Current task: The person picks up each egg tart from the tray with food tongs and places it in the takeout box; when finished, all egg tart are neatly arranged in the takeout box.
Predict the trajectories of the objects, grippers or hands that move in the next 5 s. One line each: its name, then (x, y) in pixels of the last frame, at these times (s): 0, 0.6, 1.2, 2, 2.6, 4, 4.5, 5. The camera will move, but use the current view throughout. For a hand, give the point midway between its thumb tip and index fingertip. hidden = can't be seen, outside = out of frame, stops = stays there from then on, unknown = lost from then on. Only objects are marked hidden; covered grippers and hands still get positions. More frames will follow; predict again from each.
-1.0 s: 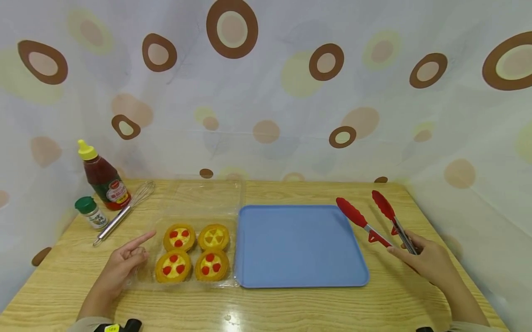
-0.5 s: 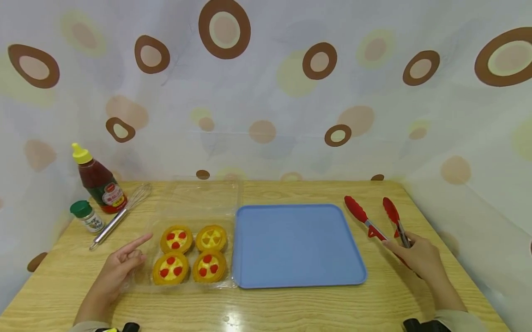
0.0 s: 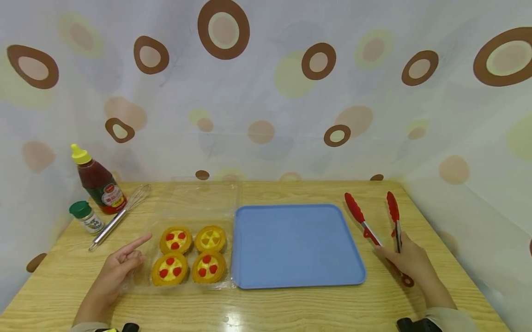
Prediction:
left hand: (159, 241) (159, 241) (159, 242) (160, 241) (161, 242) (135, 249) (140, 259) (141, 259)
right hand: (387, 238) (389, 239) (304, 218) (256, 192) (254, 186) (242, 247) (239, 257) (238, 256)

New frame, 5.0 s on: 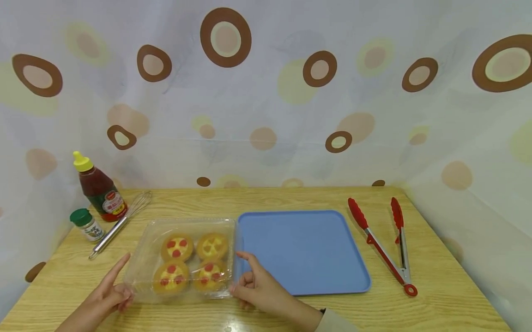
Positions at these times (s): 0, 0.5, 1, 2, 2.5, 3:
clear plastic takeout box: (184, 259) (184, 251) (185, 245) stops
left hand: (142, 267) (142, 254) (145, 248) (148, 246) (149, 246) (139, 249)
right hand: (240, 263) (240, 255) (240, 249) (241, 247) (241, 246) (256, 239)

